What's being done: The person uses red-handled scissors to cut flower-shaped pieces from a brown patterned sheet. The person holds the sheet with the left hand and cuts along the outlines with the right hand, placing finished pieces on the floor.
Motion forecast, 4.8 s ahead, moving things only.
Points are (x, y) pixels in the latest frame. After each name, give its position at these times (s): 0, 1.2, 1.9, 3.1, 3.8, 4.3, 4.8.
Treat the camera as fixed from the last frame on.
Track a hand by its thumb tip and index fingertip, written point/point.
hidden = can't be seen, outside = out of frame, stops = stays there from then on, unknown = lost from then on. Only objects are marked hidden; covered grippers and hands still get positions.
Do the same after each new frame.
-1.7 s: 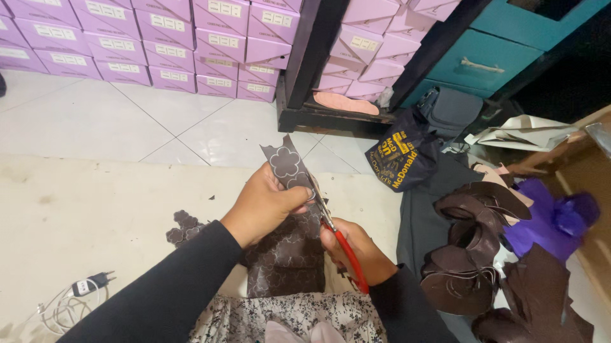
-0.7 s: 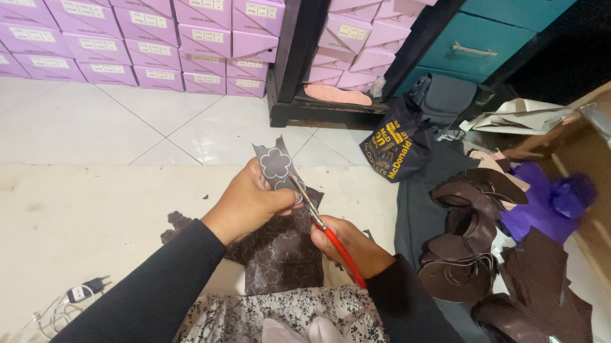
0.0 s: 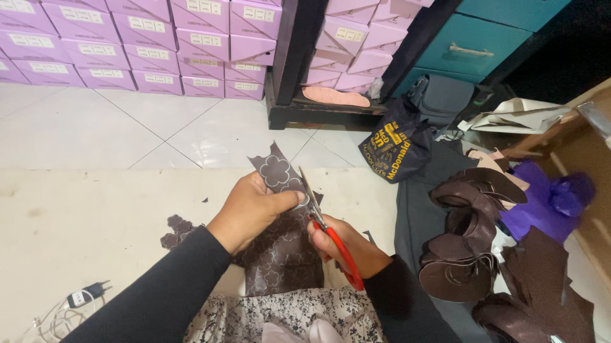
red-handled scissors: (327, 228) (322, 214) (326, 217) (325, 220) (328, 219) (329, 220) (331, 223)
brown flower-patterned strip: (281, 178) (288, 179) (280, 174) (301, 164) (304, 161) (304, 160) (309, 163)
left hand: (299, 197)/(298, 190) (306, 182)/(309, 189) (299, 179)/(301, 181) (302, 181)/(296, 168) (303, 178)/(299, 165) (300, 179)/(291, 165) (298, 179)/(286, 164)
right hand: (313, 232)/(316, 243) (310, 210)/(306, 229) (314, 213)/(319, 236) (314, 219)/(316, 238) (315, 217)/(315, 235) (317, 219)/(321, 239) (321, 224)/(329, 243)

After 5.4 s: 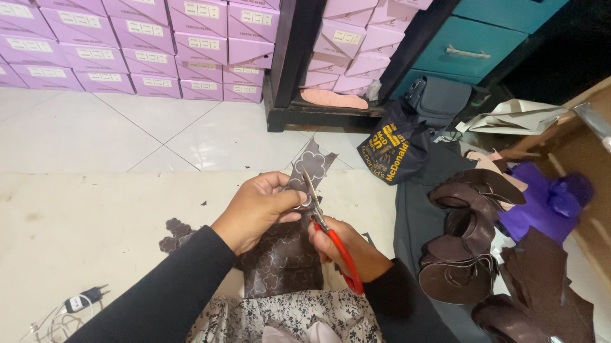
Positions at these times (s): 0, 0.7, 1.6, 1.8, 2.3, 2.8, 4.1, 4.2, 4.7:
brown flower-patterned strip: (307, 173) (294, 180) (295, 177) (295, 176) (294, 175) (293, 175) (309, 176) stops

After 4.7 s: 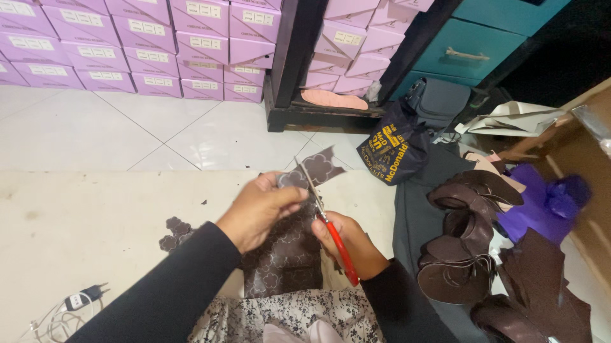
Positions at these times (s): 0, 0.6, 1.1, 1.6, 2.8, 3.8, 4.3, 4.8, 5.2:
brown flower-patterned strip: (312, 171) (324, 179) (321, 176) (316, 180) (313, 192) (320, 193) (320, 191) (323, 186) (321, 182)
right hand: (314, 222)/(322, 240) (318, 215)/(310, 232) (313, 210)/(307, 224) (312, 216)/(318, 234) (314, 226)/(319, 242) (314, 225)/(312, 237) (315, 225)/(314, 237) (315, 225)/(312, 236) (315, 220)/(316, 235)

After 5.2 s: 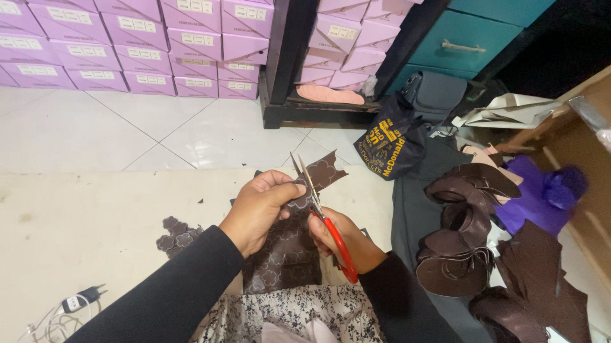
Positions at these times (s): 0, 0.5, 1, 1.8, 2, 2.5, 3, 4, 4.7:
brown flower-patterned strip: (317, 178) (314, 178) (313, 179) (314, 184) (314, 184) (311, 183) (312, 180) (305, 185) (305, 192)

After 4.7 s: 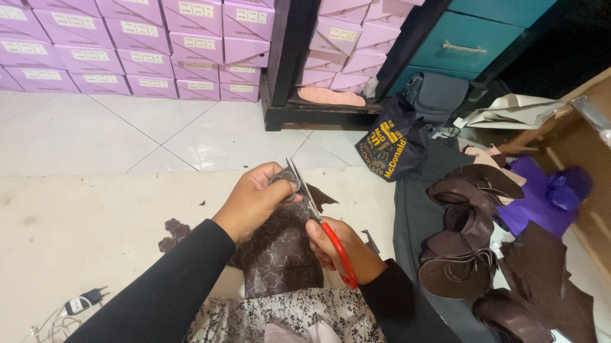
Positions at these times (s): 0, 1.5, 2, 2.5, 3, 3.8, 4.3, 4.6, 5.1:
red-handled scissors: (321, 223) (353, 200) (317, 219) (316, 218) (316, 216) (322, 218) (320, 222) stops
brown flower-patterned strip: (308, 193) (310, 207) (295, 194) (293, 195) (292, 193) (287, 199) (282, 206) stops
left hand: (292, 184)/(294, 187) (313, 204)/(317, 204) (294, 180)/(299, 184) (295, 179)/(299, 185) (293, 176)/(299, 183) (294, 181)/(296, 188) (292, 190)/(294, 196) stops
right hand: (309, 221)/(318, 243) (326, 208)/(336, 205) (304, 222)/(307, 237) (305, 214)/(309, 238) (303, 213)/(309, 240) (311, 218)/(320, 239) (311, 223)/(320, 243) (314, 223)/(325, 244) (310, 227)/(319, 245)

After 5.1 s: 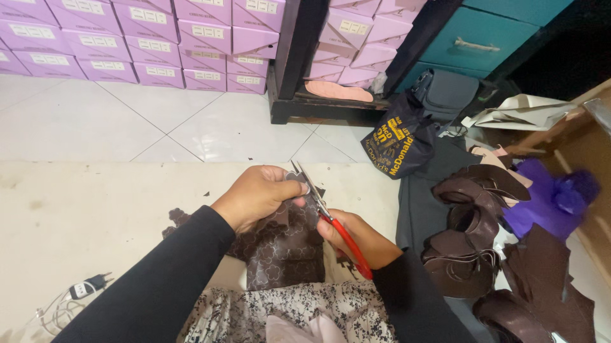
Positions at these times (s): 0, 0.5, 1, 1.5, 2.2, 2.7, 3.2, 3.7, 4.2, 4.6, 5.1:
red-handled scissors: (331, 220) (332, 222) (331, 220) (331, 214) (324, 214) (325, 213) (338, 203) (357, 197) (356, 193) (353, 190) (364, 186)
brown flower-patterned strip: (289, 204) (287, 206) (289, 206) (292, 202) (290, 206) (287, 206) (279, 208) (228, 201) (207, 195) (316, 198) (317, 189)
brown flower cutout: hidden hidden hidden (299, 179) (298, 181) (301, 184) (301, 174) (244, 181) hidden hidden hidden
left hand: (303, 187)/(301, 194) (300, 189)/(301, 195) (301, 186)/(301, 194) (306, 181)/(309, 185) (303, 179)/(308, 186) (299, 182)/(307, 190) (293, 175)/(304, 179) (241, 181)/(237, 184) (217, 170)/(208, 179) (314, 163)/(321, 160) (318, 191)/(317, 188)
right hand: (319, 222)/(326, 240) (318, 223)/(331, 242) (321, 220)/(328, 241) (320, 214)/(329, 235) (313, 214)/(325, 239) (315, 212)/(323, 237) (329, 199)/(329, 227) (347, 194)/(342, 220) (340, 193)/(338, 214) (316, 210)/(332, 206) (334, 198)/(344, 195)

